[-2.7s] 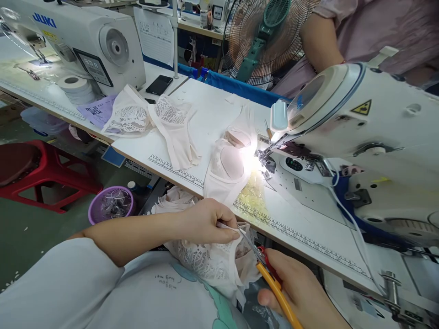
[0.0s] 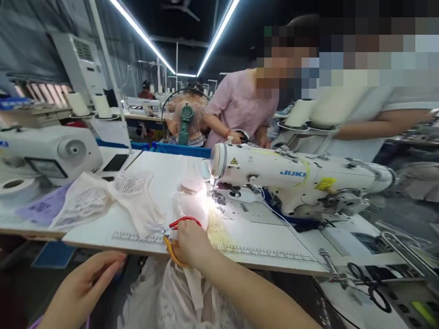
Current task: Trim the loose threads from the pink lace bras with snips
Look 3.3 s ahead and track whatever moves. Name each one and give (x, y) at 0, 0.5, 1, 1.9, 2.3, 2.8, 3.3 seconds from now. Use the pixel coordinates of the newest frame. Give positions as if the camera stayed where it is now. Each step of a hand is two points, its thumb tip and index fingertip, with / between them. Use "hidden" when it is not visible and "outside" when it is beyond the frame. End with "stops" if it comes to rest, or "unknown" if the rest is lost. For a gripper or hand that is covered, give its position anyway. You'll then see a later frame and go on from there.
red and orange scissors: (173, 237) (178, 228) (221, 237) (176, 312) (197, 253) (178, 263) (183, 260)
pale pink lace bra: (191, 208) (163, 238) (170, 254) (151, 308) (175, 290) (186, 285) (199, 279)
right hand: (176, 245)/(179, 235) (160, 249)/(157, 237) (204, 247)/(209, 247) (187, 328)/(185, 315) (195, 261)/(203, 255) (183, 276)/(188, 269) (182, 270)/(189, 264)

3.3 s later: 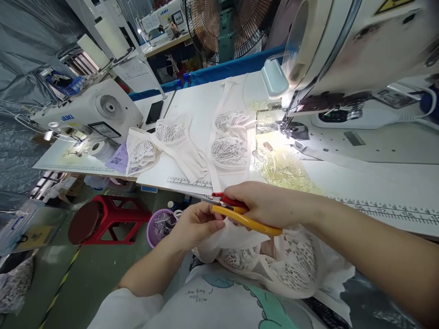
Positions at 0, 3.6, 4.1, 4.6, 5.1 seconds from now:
red and orange scissors: (233, 209) hidden hidden hidden (318, 217)
pale pink lace bra: (261, 253) (267, 268) (246, 264) (235, 280) (272, 287)
left hand: (227, 225)/(222, 221) (245, 254)/(246, 253) (217, 232)/(225, 229) (240, 232)/(240, 235) (284, 239)/(276, 211)

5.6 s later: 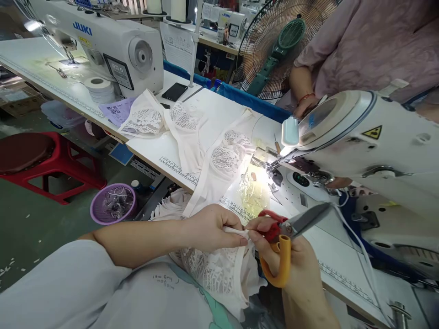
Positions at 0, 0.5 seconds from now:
red and orange scissors: (285, 234) (253, 257)
pale pink lace bra: (221, 270) (211, 260)
left hand: (251, 243)/(234, 243) (243, 238)/(229, 234)
right hand: (255, 234)/(259, 236) (258, 285)/(247, 273)

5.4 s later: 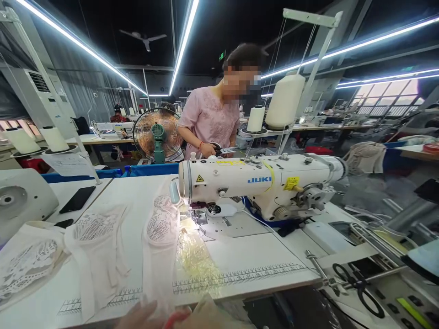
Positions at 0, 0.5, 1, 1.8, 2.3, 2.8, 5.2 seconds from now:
red and orange scissors: (176, 319) outside outside (184, 324) (177, 327) outside outside

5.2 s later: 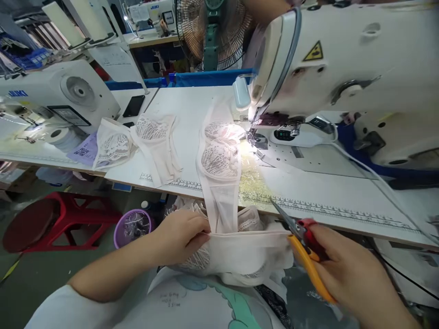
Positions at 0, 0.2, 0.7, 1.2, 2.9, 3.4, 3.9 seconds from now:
red and orange scissors: (302, 243) (277, 253) (278, 260) (280, 268) (288, 270) (280, 267) hidden
pale pink lace bra: (240, 253) (233, 263) (218, 262) (217, 263) (218, 260) (224, 263) (206, 265)
left hand: (206, 234)/(207, 239) (219, 247)/(218, 250) (203, 234)/(210, 236) (205, 234)/(210, 228) (207, 239)/(200, 234) (203, 232)/(210, 243) (203, 245)/(205, 235)
right hand: (297, 246)/(315, 258) (266, 254)/(278, 262) unknown

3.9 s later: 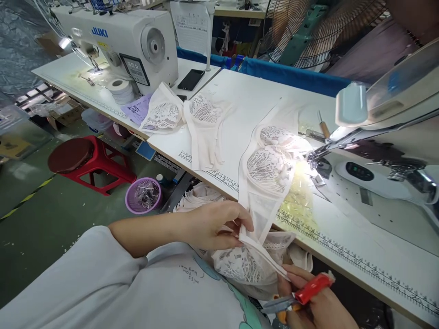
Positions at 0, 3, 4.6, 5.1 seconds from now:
red and orange scissors: hidden hidden (305, 303) (309, 312)
pale pink lace bra: (244, 265) (268, 278) (256, 271) (248, 274)
left hand: (242, 244)/(249, 237) (263, 265)/(252, 261) (239, 237)/(242, 242) (246, 234)/(247, 237)

